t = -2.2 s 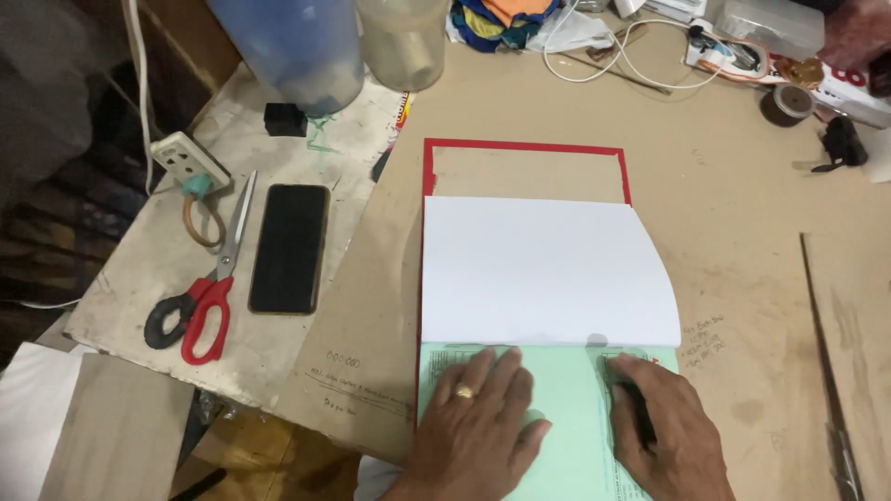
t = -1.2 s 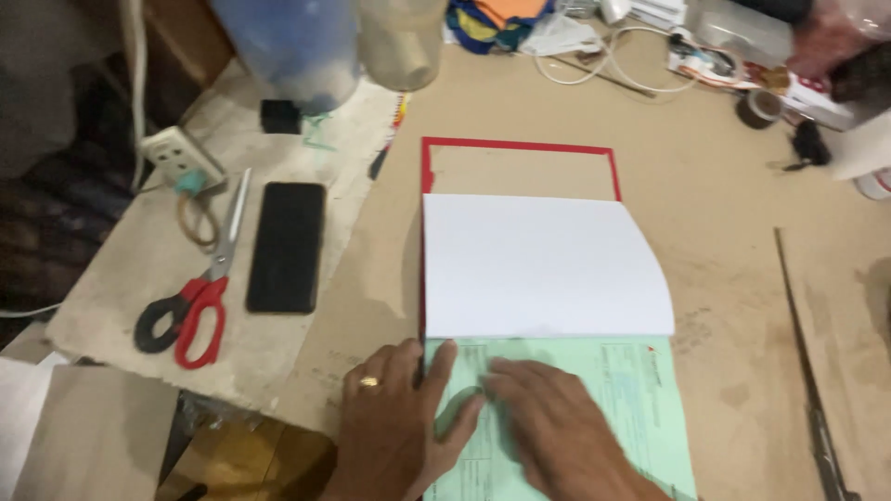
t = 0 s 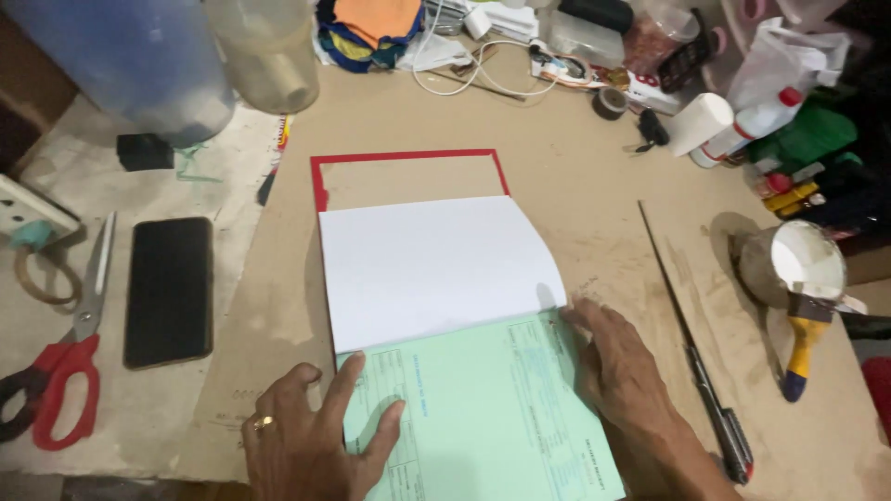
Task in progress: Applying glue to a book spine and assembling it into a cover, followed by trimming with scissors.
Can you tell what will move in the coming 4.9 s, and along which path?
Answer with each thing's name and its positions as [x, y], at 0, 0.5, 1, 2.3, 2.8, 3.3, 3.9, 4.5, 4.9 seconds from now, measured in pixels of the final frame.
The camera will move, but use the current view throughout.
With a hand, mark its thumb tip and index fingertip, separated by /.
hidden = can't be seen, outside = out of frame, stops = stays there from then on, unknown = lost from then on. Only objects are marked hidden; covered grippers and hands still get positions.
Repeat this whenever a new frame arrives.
book block of green pages with white endpapers: [457, 341] [464, 341] [468, 342] [464, 357] [481, 381] [486, 380] [481, 378] [483, 380] [476, 365]
left hand: [399, 415]/[353, 365] [450, 433]/[445, 391] [392, 399]/[369, 352] [440, 404]/[429, 358] outside/[441, 464] outside outside outside outside
right hand: [585, 343]/[578, 305] [539, 375]/[531, 336] [545, 372]/[527, 340] [502, 401]/[472, 356] [662, 406]/[681, 368] [666, 407]/[675, 369] stops

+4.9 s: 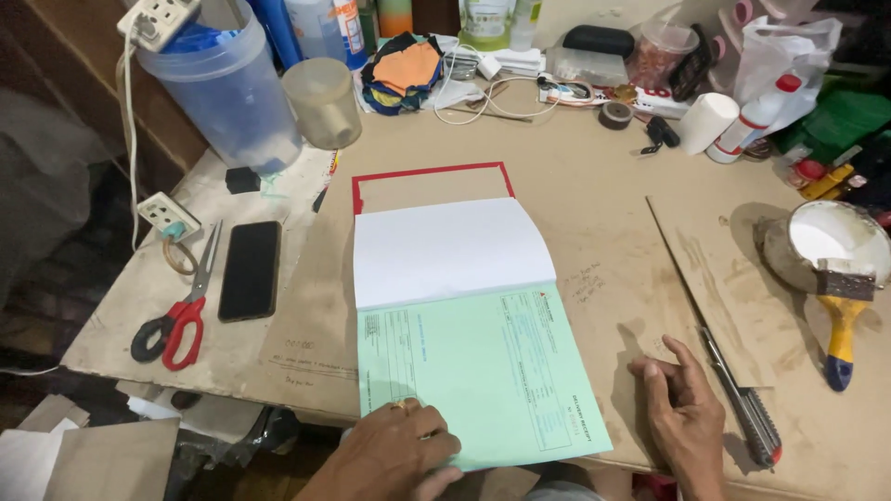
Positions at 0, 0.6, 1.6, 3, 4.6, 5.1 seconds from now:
left hand: [458, 474]/[442, 463] [414, 192]/[406, 193] [409, 166]/[401, 167] [406, 339]/[408, 318] unknown
right hand: [651, 368]/[663, 337] [652, 364]/[664, 335] [657, 362]/[668, 338] [448, 358]/[419, 322] outside unknown

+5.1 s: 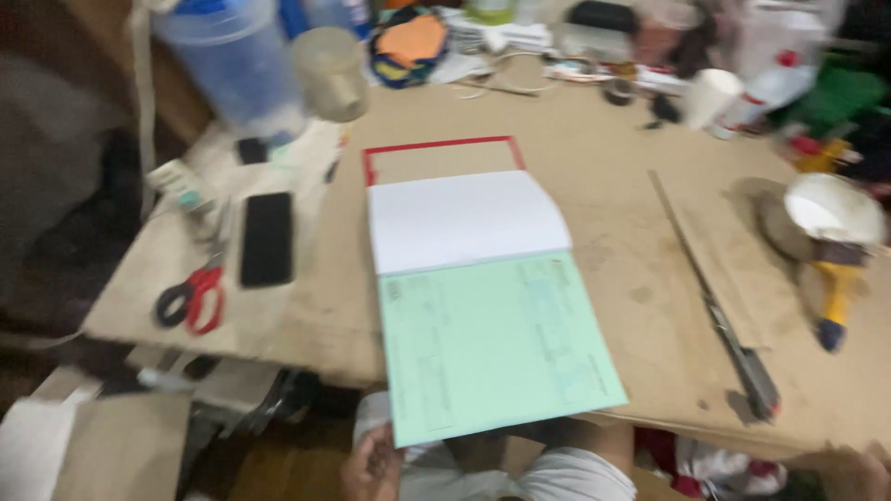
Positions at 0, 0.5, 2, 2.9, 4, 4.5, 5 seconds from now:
book block of green pages with white endpapers: [487, 292] [487, 292] [478, 294] [474, 298] [453, 327] [471, 324] [461, 350]
scissors with red and black handles: [206, 276] [213, 269] [736, 372] [627, 347] [633, 338] [622, 340] [600, 381]
left hand: [397, 437]/[394, 429] [229, 300]/[192, 282] [415, 490]/[364, 416] [423, 456]/[376, 408] [381, 401]/[356, 377] [331, 410]/[358, 395] [390, 397]/[365, 385]

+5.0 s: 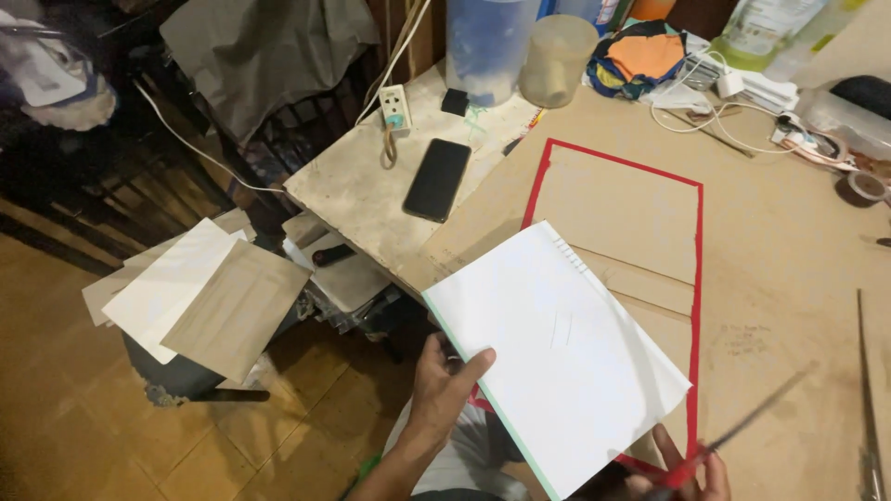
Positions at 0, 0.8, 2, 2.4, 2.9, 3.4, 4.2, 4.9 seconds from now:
book block of green pages with white endpapers: [554, 355] [549, 346] [678, 215] [654, 401] [558, 402] [599, 407] [689, 483] [665, 465]
scissors with red and black handles: [696, 459] [539, 322] outside outside outside outside outside outside
left hand: [490, 353]/[465, 334] [484, 353]/[469, 334] [693, 218]/[737, 122] [698, 489]/[787, 498] [448, 441]/[449, 437] [515, 475]/[479, 455] outside outside
right hand: [642, 463]/[717, 454] [541, 366]/[555, 307] outside outside outside outside outside outside

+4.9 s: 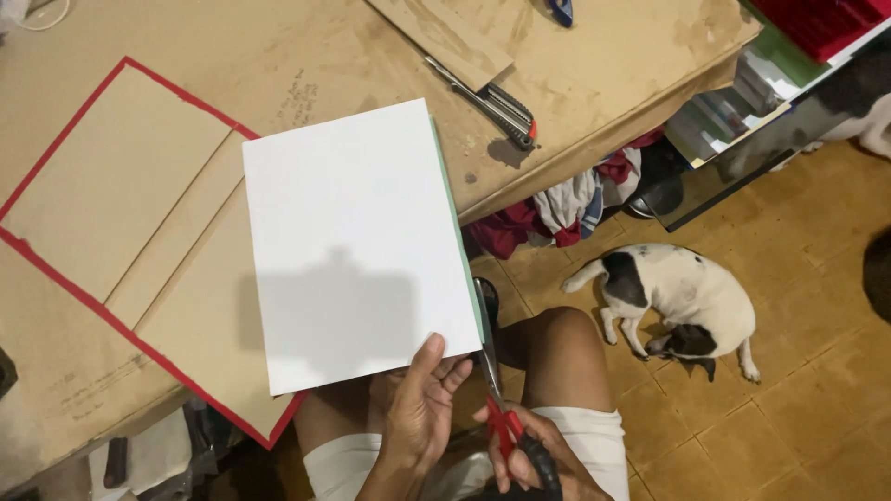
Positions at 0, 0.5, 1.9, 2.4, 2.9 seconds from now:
book block of green pages with white endpapers: [362, 248] [365, 247] [375, 279] [370, 276] [383, 293]
scissors with red and black handles: [498, 411] [496, 404] [497, 407] [494, 391] [491, 374]
left hand: [441, 345]/[438, 350] [438, 339]/[437, 331] [415, 370]/[415, 381] [421, 384]/[412, 357] [434, 382]/[517, 381]
right hand: [518, 447]/[475, 416] [497, 451]/[474, 418] [534, 426]/[483, 410] unknown

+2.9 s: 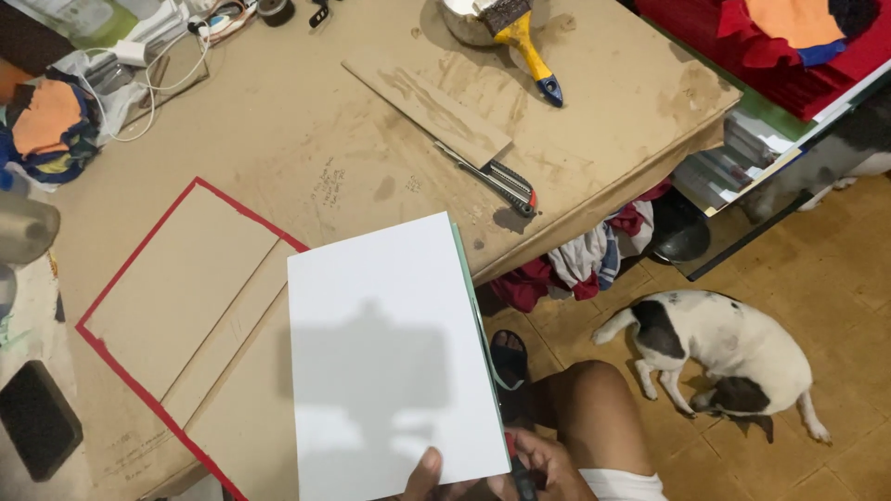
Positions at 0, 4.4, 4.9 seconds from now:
scissors with red and black handles: [508, 438] [488, 415] [494, 434]
right hand: [494, 475]/[480, 436] [473, 459]/[464, 408] [493, 487]/[476, 424]

